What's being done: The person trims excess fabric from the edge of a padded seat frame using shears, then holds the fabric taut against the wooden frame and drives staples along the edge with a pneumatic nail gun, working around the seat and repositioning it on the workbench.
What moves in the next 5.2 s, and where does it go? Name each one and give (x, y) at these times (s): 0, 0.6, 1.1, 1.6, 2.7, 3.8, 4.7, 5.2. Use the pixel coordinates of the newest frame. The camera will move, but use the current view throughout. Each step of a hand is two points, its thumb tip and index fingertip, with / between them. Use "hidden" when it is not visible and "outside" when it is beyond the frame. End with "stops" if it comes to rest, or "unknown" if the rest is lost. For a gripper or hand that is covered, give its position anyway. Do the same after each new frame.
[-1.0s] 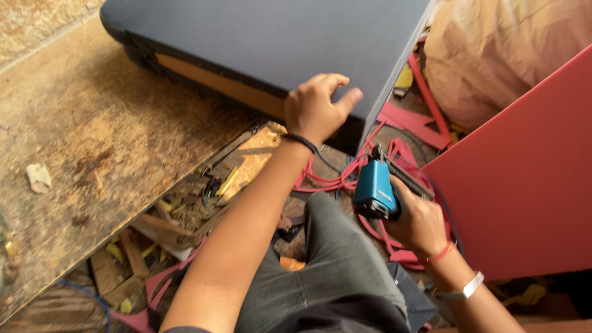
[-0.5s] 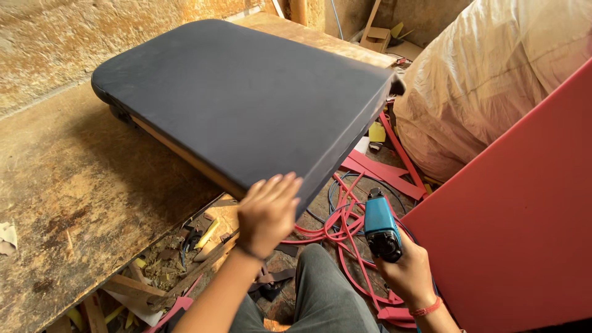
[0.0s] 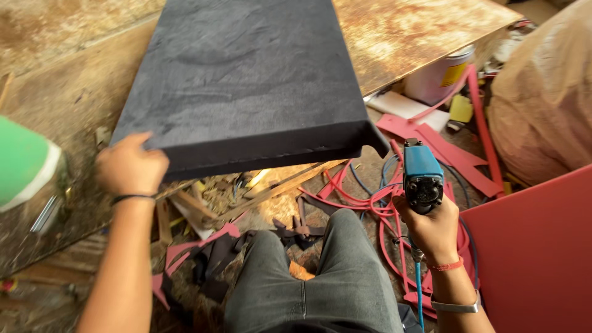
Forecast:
dark gray padded seat frame: (248, 69) (252, 59) (239, 70) (254, 29) (260, 31) (259, 50) (242, 54) (246, 55)
blue pneumatic staple gun: (423, 180) (433, 192) (325, 117) (325, 71) (338, 112) (342, 132) (340, 138) (341, 138)
left hand: (159, 151)/(158, 134) (355, 136)/(355, 123) (292, 138)/(286, 128) (308, 98)/(295, 51) (304, 89)/(297, 58) (294, 124)/(289, 88) (284, 129)/(281, 93) (285, 125)/(282, 92)
right hand: (398, 200)/(406, 198) (401, 207)/(406, 190) (305, 143)/(312, 125) (306, 92)/(317, 74) (336, 113)/(322, 111) (341, 134)/(323, 131) (338, 140)/(321, 137) (338, 141)/(324, 138)

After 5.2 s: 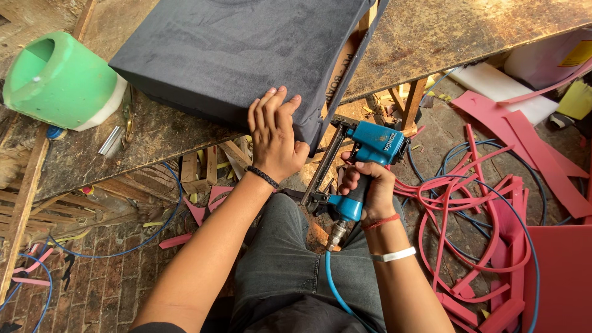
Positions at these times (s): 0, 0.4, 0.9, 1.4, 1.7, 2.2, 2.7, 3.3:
dark gray padded seat frame: (254, 46) (254, 51) (243, 41) (236, 39) (233, 31) outside outside outside
blue pneumatic staple gun: (363, 160) (355, 172) (357, 180) (349, 162) (361, 178) (366, 114) (421, 26) (431, 15)
left hand: (294, 135)/(294, 97) (294, 137)/(293, 100) (289, 139)/(286, 100) (288, 141)/(282, 102) (285, 139)/(281, 101) (279, 70)/(275, 30) (295, 29)/outside (320, 33)/(285, 4)
right hand: (357, 164)/(342, 154) (351, 173)/(335, 164) (353, 183)/(337, 171) (351, 165)/(335, 156) (359, 180)/(342, 168) (368, 118)/(346, 113) (393, 24)/(396, 32) (429, 37)/(425, 8)

